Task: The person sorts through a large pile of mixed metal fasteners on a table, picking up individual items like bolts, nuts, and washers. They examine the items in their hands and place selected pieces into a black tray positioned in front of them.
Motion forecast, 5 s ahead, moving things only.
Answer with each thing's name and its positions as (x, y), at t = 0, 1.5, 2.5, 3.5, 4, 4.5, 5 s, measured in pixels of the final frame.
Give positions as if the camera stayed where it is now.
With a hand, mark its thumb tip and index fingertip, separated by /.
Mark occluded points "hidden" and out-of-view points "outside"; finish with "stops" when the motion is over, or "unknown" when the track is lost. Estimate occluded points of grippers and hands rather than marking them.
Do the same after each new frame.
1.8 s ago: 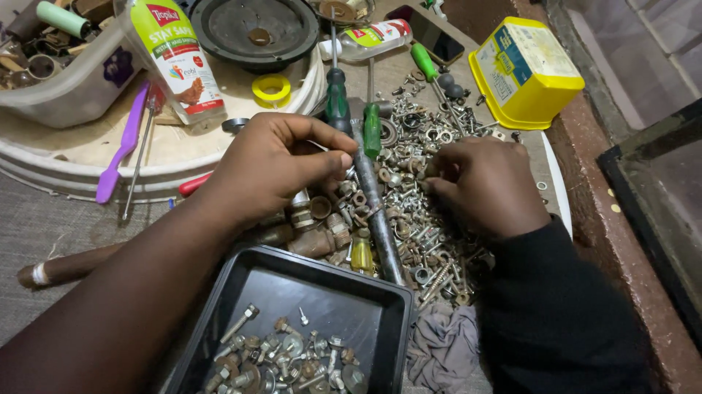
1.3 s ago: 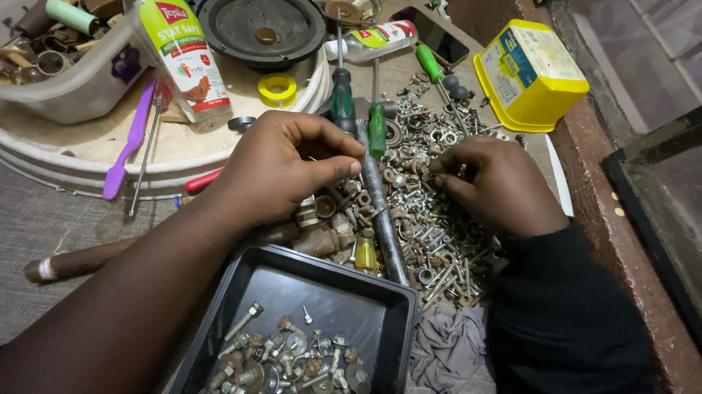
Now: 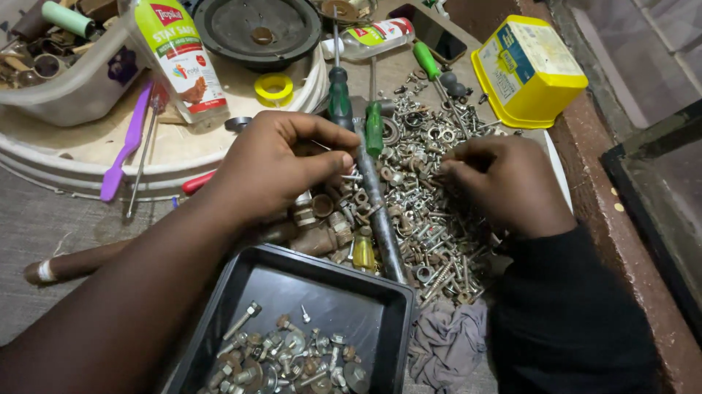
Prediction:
small silver bolt: (353, 156) (349, 157) (362, 140) (356, 139) (358, 148) (359, 153) (365, 153)
small metal nut: hidden hidden (409, 180) (363, 137) (364, 147) (369, 150) (374, 153)
left hand: (350, 162)/(359, 143) (334, 151)/(346, 144) (361, 151)/(362, 143) (349, 144)/(360, 137) (352, 154)/(361, 146) stops
right hand: (443, 167)/(448, 161) (420, 207)/(430, 199) (414, 190)/(427, 186) (369, 144)/(374, 129) (368, 153)/(364, 139) (365, 150)/(387, 169) (370, 161)/(372, 149)

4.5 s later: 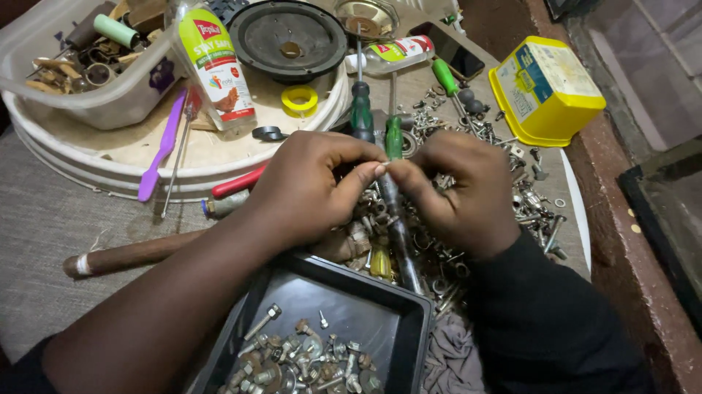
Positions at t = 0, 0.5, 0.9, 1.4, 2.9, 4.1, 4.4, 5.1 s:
small silver bolt: (385, 164) (390, 165) (387, 165) (389, 165) (395, 183) (378, 184) stops
small metal nut: (395, 162) (400, 165) (394, 165) hidden (403, 184) hidden hidden hidden
left hand: (377, 170)/(387, 163) (378, 170)/(388, 166) (376, 171)/(385, 161) (379, 173)/(385, 165) (382, 190)/(392, 182) (376, 193)/(379, 179) (376, 190)/(377, 172) (375, 192)/(376, 179)
right hand: (392, 162)/(411, 180) (396, 172)/(398, 161) (392, 174)/(394, 158) (401, 163)/(420, 192) (398, 200)/(399, 179) (546, 125)/(547, 124) (528, 128)/(526, 127) (639, 121)/(629, 136)

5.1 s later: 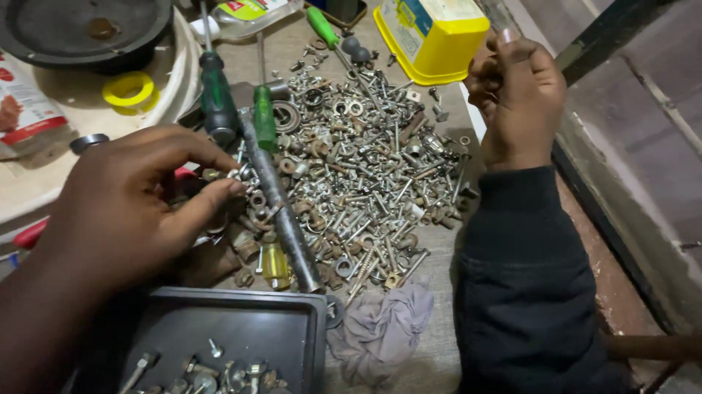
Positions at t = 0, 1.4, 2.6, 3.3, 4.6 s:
small silver bolt: (237, 173) (238, 184) (241, 191) (242, 197) (250, 199)
left hand: (232, 186)/(230, 171) (237, 186)/(241, 174) (240, 204)/(242, 179) (238, 200)/(245, 183) (245, 207)/(250, 192)
right hand: (503, 34)/(498, 54) (512, 106)/(500, 86) (318, 247)/(307, 208) (319, 244)/(309, 222) (318, 249)/(301, 209)

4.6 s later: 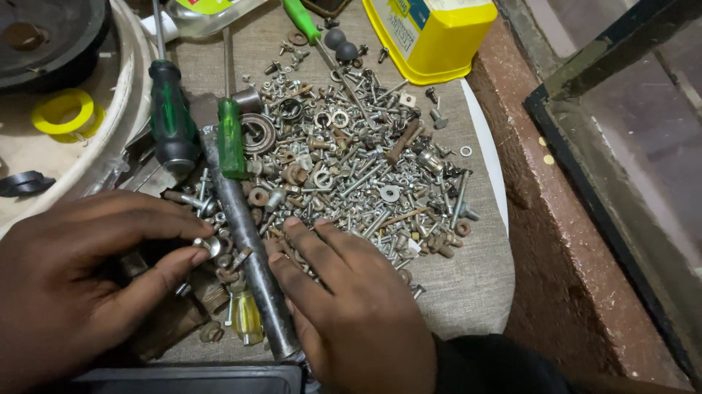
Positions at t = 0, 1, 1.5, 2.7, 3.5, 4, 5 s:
small silver bolt: (207, 245) (226, 218) (221, 186) (213, 215) outside outside outside
small silver nut: hidden hidden (228, 183) hidden outside outside outside
left hand: (201, 256)/(207, 237) (191, 243)/(197, 222) (172, 234)/(178, 209) (112, 283)/(128, 274) (193, 265)/(196, 249) (200, 268)/(192, 252) (198, 268)/(205, 251)
right hand: (292, 298)/(271, 253) (377, 160)/(379, 165) (197, 211)/(200, 203) (163, 260)/(195, 248) outside outside (319, 298)/(281, 187)

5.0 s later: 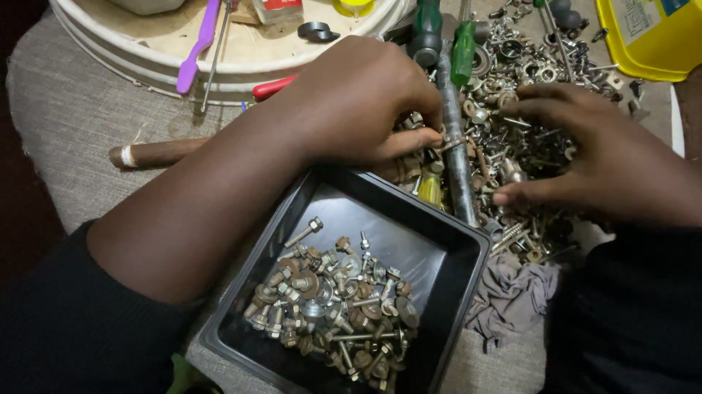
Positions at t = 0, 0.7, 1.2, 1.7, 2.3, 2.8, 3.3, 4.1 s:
left hand: (433, 136)/(436, 128) (434, 130)/(431, 121) (433, 130)/(432, 120) (439, 130)/(437, 123) (434, 132)/(433, 128) (428, 114)/(424, 108) (415, 63)/(406, 61) (410, 96)/(401, 89)
right hand: (499, 206)/(498, 108) (502, 135)/(518, 117) (513, 117)/(505, 107) (499, 130)/(498, 112) (486, 141)/(488, 122) (495, 128)/(502, 97) (512, 57)/(511, 33) (469, 129)/(464, 83)

